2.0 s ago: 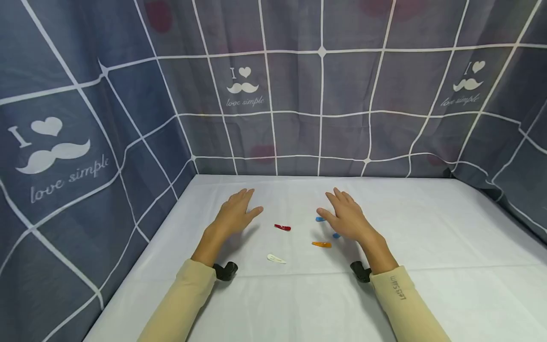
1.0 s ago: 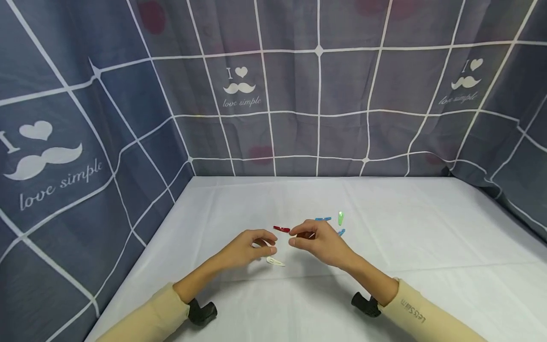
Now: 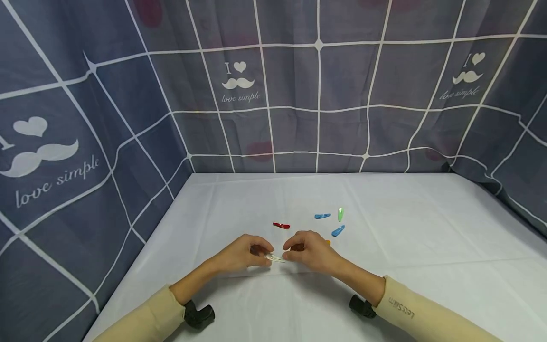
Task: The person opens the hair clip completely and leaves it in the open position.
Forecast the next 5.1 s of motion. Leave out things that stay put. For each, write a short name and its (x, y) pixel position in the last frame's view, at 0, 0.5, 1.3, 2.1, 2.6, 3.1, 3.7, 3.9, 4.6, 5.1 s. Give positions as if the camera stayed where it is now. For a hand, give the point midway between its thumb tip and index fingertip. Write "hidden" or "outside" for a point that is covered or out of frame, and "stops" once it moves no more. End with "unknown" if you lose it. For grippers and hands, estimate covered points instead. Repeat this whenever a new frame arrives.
white snap hair clip: (275, 257) (274, 257) (275, 259) (276, 263) (277, 262) (277, 262) (281, 238) (281, 231) (285, 229) (286, 231)
left hand: (270, 262) (267, 259) (267, 263) (266, 264) (267, 265) (269, 267) (273, 242) (272, 236) (280, 233) (281, 237)
right hand: (281, 258) (281, 261) (282, 264) (283, 269) (282, 268) (284, 266) (286, 244) (285, 237) stops

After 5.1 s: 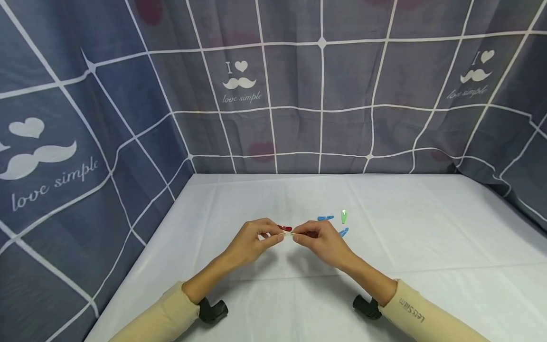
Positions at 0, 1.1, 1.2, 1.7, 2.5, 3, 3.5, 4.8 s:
white snap hair clip: (288, 234) (288, 240) (288, 240) (289, 246) (286, 244) (285, 246) (277, 243) (274, 249)
left hand: (283, 240) (282, 245) (282, 246) (283, 252) (278, 251) (277, 253) (270, 250) (265, 254)
right hand: (290, 240) (289, 247) (289, 247) (291, 252) (287, 248) (288, 253) (281, 250) (278, 255)

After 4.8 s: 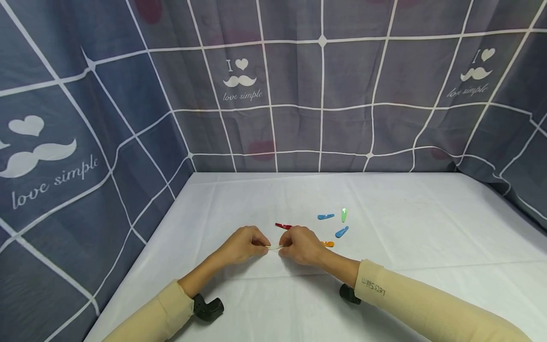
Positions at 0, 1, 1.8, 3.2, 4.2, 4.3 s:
left hand: (266, 252) (265, 251) (267, 250) (274, 228) stops
right hand: (279, 253) (278, 252) (279, 249) (286, 226) stops

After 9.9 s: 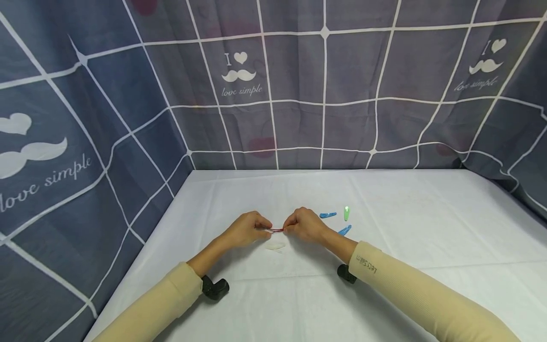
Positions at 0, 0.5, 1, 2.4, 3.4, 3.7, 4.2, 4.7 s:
left hand: (269, 233) (268, 233) (274, 225) (320, 240) (321, 247) stops
right hand: (282, 233) (282, 233) (287, 230) (332, 241) (335, 247) stops

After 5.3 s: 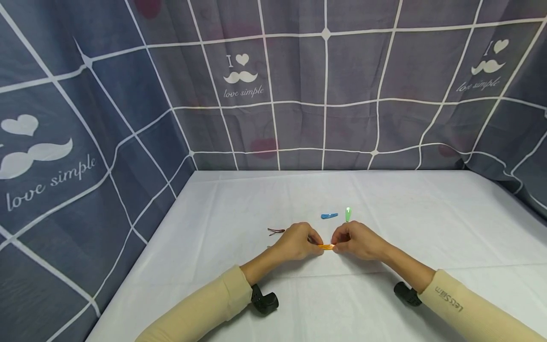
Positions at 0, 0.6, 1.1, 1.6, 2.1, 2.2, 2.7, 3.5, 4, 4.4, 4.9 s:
orange snap hair clip: (327, 247) (327, 246) (324, 235) (312, 230) (310, 236) (310, 235) (311, 238) (310, 239) (309, 232) (305, 227) (303, 232)
left hand: (322, 253) (319, 253) (318, 242) (306, 235) (305, 241) (305, 240) (306, 244) (306, 245) (301, 239) (300, 233) (296, 236)
right hand: (334, 251) (332, 252) (330, 242) (315, 237) (312, 242) (312, 242) (313, 245) (313, 244) (312, 238) (311, 231) (309, 235)

